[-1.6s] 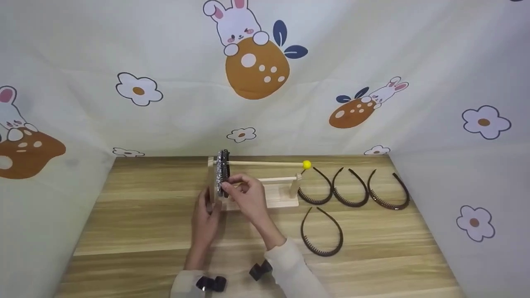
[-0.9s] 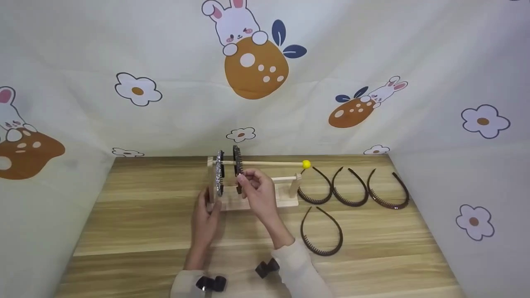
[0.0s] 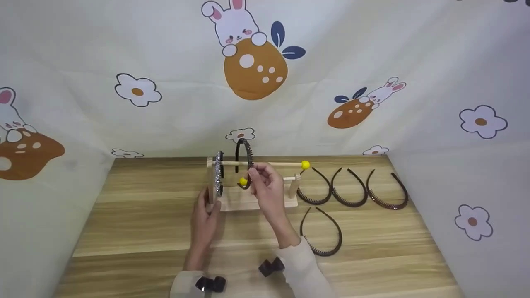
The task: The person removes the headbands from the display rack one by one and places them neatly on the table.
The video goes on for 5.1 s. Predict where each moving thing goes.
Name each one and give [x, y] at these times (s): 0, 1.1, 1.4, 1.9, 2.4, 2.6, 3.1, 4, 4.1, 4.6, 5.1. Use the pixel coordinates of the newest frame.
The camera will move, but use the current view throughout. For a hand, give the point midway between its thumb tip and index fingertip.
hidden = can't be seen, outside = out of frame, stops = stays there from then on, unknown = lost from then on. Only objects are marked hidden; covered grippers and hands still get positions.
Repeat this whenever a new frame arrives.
black toothed headband: [245, 162] [267, 158] [274, 157] [285, 153] [295, 151] [299, 150] [310, 151] [334, 154] [336, 154] [345, 162] [350, 179]
right hand: [246, 172] [268, 168] [275, 167] [286, 164] [297, 161] [301, 161] [313, 162] [332, 168] [333, 169] [343, 181] [352, 198]

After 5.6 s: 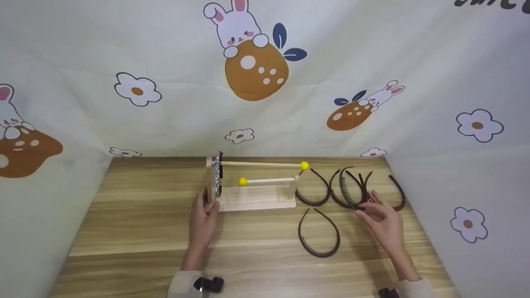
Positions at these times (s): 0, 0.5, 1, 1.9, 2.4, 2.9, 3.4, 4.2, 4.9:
black toothed headband: [353, 189] [355, 202] [356, 217] [363, 235] stops
right hand: [355, 212] [361, 226] [365, 239] [374, 256] [370, 255] [370, 244] [364, 233] [332, 216] [299, 210]

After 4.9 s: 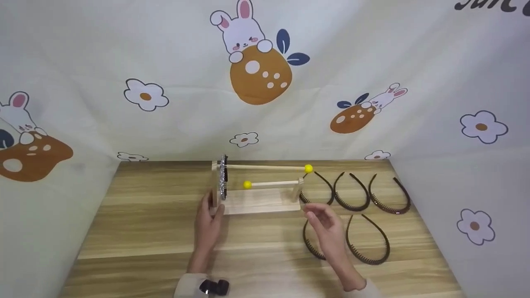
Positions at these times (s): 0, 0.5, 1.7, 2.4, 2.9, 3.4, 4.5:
silver rhinestone headband: [224, 177] [224, 177] [224, 177] [224, 177] [223, 177] [223, 176] [236, 166]
right hand: [304, 212] [280, 214] [237, 194] [219, 188] [218, 189] [218, 189] [231, 178]

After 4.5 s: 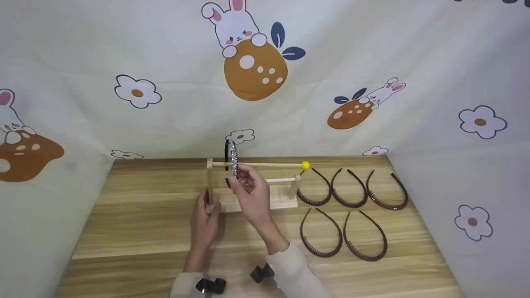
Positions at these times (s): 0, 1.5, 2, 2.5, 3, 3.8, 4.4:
silver rhinestone headband: [232, 163] [276, 153] [289, 152] [305, 151] [316, 153] [338, 160] [352, 174]
right hand: [227, 176] [273, 165] [287, 165] [304, 165] [314, 167] [337, 177] [355, 191]

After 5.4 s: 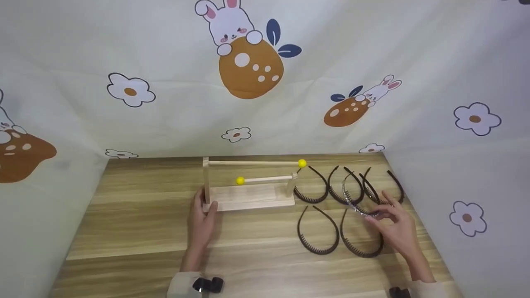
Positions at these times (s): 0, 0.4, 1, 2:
silver rhinestone headband: [361, 195] [374, 203] [394, 215] [406, 234]
right hand: [365, 218] [378, 227] [399, 241] [413, 260]

